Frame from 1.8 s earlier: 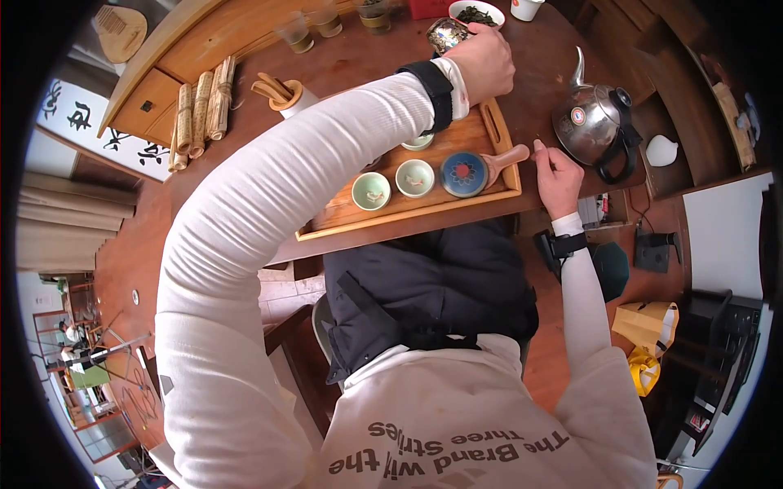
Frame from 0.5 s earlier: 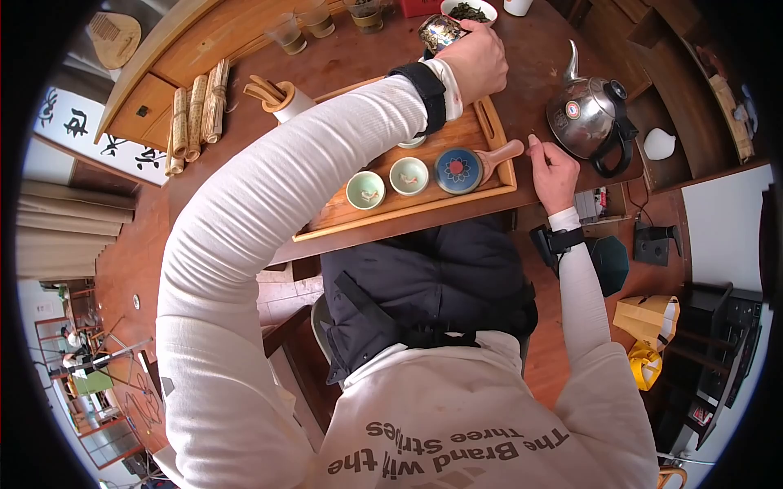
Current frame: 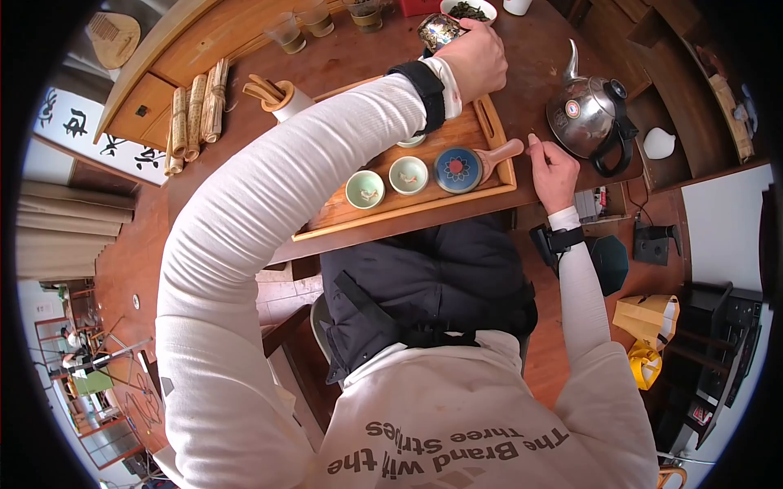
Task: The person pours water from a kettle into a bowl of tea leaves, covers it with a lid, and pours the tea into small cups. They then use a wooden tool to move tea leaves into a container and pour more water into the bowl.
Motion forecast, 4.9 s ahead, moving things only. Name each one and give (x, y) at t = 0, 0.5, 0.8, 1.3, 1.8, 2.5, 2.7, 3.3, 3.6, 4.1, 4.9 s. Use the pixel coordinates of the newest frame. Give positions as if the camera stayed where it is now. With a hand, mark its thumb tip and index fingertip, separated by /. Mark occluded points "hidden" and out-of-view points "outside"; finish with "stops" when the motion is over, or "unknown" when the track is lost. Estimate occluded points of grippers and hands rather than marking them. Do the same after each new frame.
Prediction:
patterned gaiwan tea bowl: (438, 31) (438, 31) (437, 31) hidden hidden (436, 31) (436, 31) (425, 27) (409, 29) (377, 34) (364, 100)
green-gold gaiwan lid with red knob: hidden hidden hidden hidden hidden hidden hidden hidden hidden (368, 28) (359, 99)

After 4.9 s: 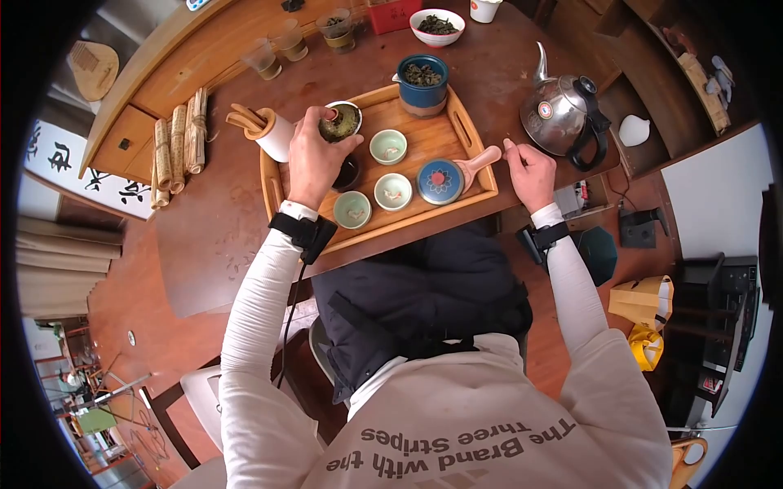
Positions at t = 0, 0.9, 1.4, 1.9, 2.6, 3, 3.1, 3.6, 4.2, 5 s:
left hand: (356, 138)/(330, 118) (298, 214)/(297, 213) (303, 215)/(302, 213) stops

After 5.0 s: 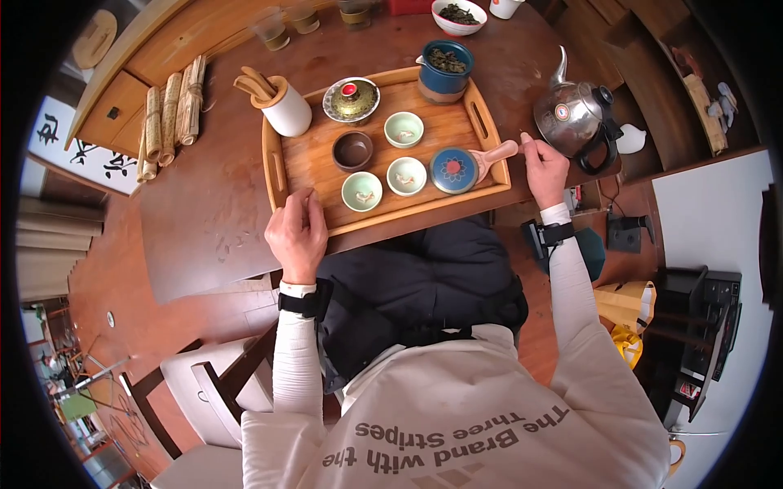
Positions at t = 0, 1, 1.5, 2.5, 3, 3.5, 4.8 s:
green-gold gaiwan lid with red knob: (351, 98) (351, 98) (357, 98) (350, 98) (350, 98) (350, 98) (290, 164)
blue teapot lid with red knob: (454, 170) (454, 170) (454, 170) (444, 56) stops
stainless steel gooseneck kettle: (573, 119) (573, 119) (573, 119) (573, 119) (573, 119) (573, 119) (521, 90)
left hand: (311, 193)/(312, 193) (337, 126)/(327, 100) (351, 102)/(349, 89) (303, 192)/(302, 186) (303, 192)/(303, 185) (327, 150)/(322, 112) (283, 176)/(274, 181)
right hand: (525, 137)/(524, 145) (610, 148)/(615, 143) (509, 169)/(512, 157) (443, 50)/(446, 42) (514, 51)/(519, 35) (600, 144)/(618, 123) (589, 49)/(576, 8)

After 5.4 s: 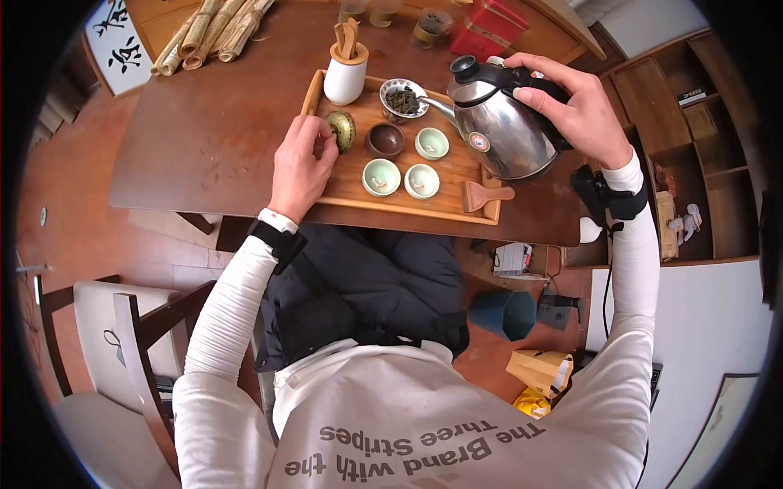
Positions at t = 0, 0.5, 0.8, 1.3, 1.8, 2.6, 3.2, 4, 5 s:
stainless steel gooseneck kettle: (505, 125) (492, 115) (496, 112) (488, 101) (496, 106) (502, 113) (489, 108) (491, 102) (500, 116)
right hand: (525, 93)/(512, 66) (503, 80)/(491, 53) (506, 76)/(496, 48) (500, 64)/(486, 36) (510, 73)/(498, 46) (515, 76)/(502, 47) (497, 70)/(481, 43) (493, 66)/(476, 42) (517, 79)/(502, 48)

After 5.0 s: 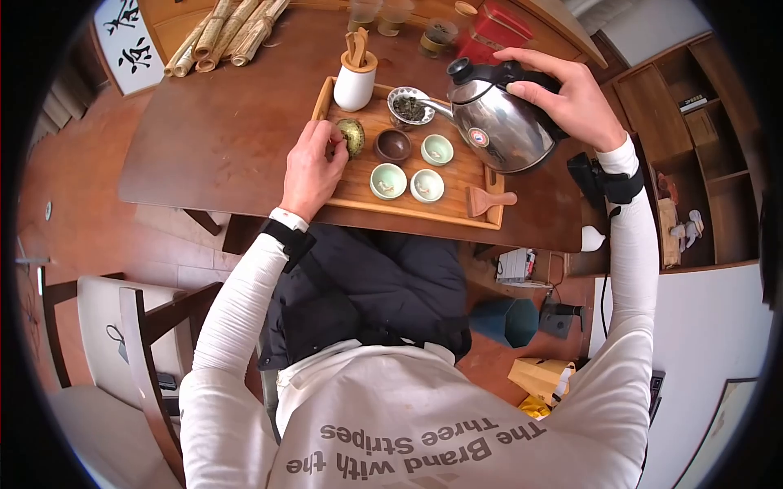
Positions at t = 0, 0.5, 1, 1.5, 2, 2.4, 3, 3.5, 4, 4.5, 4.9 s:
patterned gaiwan tea bowl: (410, 108) (410, 108) (410, 108) (410, 108) (410, 108) (410, 108) (410, 108) (407, 106) (405, 106) (405, 104) (451, 81)
green-gold gaiwan lid with red knob: (349, 137) (352, 136) (432, 106) (427, 108) (432, 109) (426, 105) (426, 108) (422, 105) (418, 104) (420, 105) (473, 85)
blue teapot lid with red knob: hidden (496, 110) (496, 110) (496, 110) (496, 110) (496, 110) (496, 110) (496, 110) (507, 102) (462, 197) (459, 195)
stainless steel gooseneck kettle: (502, 121) (580, 157) (569, 203) (560, 205) stops
left hand: (341, 144)/(336, 139) (346, 139)/(340, 135) (430, 101)/(431, 93) (425, 104)/(427, 97) (433, 100)/(432, 96) (425, 101)/(426, 96) (424, 105)/(423, 96) (423, 125)/(420, 96) (422, 130)/(416, 98) (422, 128)/(416, 97) (474, 108)/(473, 77)
right hand: (517, 87)/(503, 57) (634, 176)/(638, 157) (606, 225)/(597, 219) (597, 230)/(587, 221) (594, 229)/(583, 223) (593, 229)/(583, 224) (593, 230)/(583, 224) (566, 156)/(572, 150) (513, 99)/(517, 98) (466, 199)/(475, 199) (463, 198)/(470, 196)

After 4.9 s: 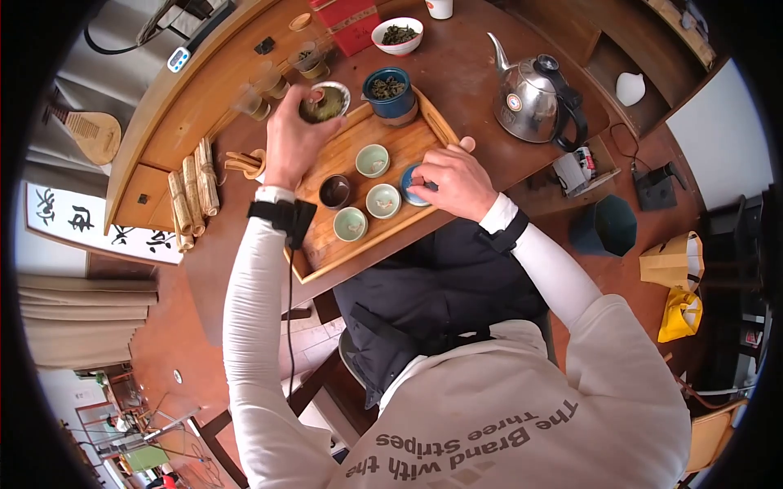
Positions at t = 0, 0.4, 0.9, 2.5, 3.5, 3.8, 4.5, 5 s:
patterned gaiwan tea bowl: (327, 103) (372, 79) (385, 71) hidden hidden hidden hidden hidden
green-gold gaiwan lid with red knob: (322, 104) (369, 77) (383, 65) hidden hidden hidden hidden hidden
left hand: (342, 118)/(315, 98) (367, 96)/(373, 63) (370, 78)/(396, 60) (376, 80)/(403, 66) stops

